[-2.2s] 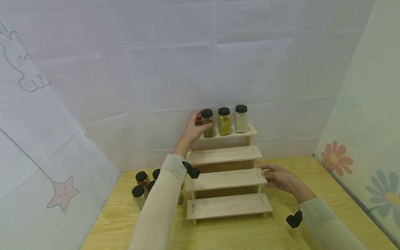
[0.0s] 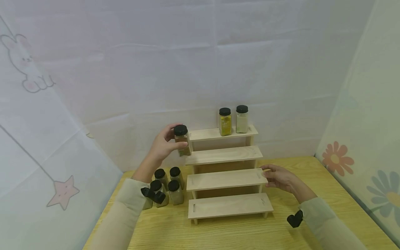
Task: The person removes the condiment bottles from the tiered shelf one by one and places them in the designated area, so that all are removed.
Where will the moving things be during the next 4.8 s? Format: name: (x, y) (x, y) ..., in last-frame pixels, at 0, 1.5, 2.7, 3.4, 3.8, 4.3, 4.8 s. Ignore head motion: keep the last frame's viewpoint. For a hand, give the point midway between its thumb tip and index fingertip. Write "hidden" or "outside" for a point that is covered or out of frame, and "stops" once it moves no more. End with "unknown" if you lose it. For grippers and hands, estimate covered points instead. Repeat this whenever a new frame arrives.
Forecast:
brown spice jar with black lid: (182, 140) (160, 162) (163, 184) (166, 193) (168, 197) (169, 201) (170, 206)
left hand: (180, 134) (157, 157) (159, 179) (162, 187) (164, 192) (164, 196) (167, 200)

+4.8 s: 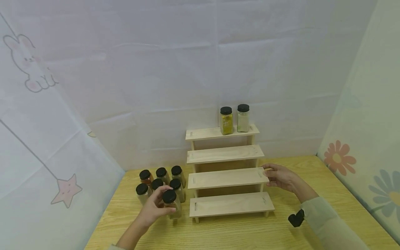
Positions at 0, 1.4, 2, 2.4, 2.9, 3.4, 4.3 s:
brown spice jar with black lid: (172, 204) (175, 211) stops
left hand: (168, 199) (171, 205) (171, 206) (172, 207) (172, 207) (171, 201) (180, 166)

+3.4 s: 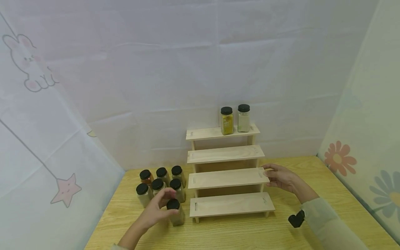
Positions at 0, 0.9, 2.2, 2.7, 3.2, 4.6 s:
left hand: (171, 201) (181, 166) (196, 139) (199, 133) (202, 127) (218, 116)

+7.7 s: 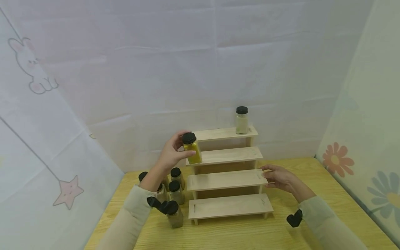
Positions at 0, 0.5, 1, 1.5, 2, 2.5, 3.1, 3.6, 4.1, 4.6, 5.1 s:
yellow spice jar with black lid: (191, 148) (179, 157) (169, 166) (163, 175) (160, 182) (156, 187) (153, 194) (152, 198) (152, 203) (155, 209) (157, 212)
left hand: (188, 142) (176, 152) (165, 160) (159, 169) (156, 176) (151, 181) (148, 189) (147, 193) (148, 198) (149, 204) (152, 207)

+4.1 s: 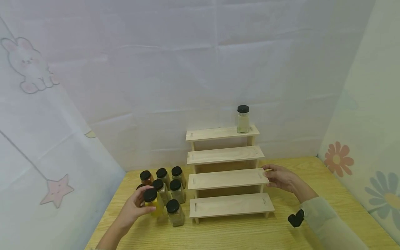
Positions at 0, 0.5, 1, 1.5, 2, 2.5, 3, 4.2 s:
yellow spice jar with black lid: (153, 202) (156, 208) (158, 211) (158, 213) stops
left hand: (149, 197) (150, 203) (153, 206) (153, 208) (153, 208) (151, 200) (160, 174) (199, 131)

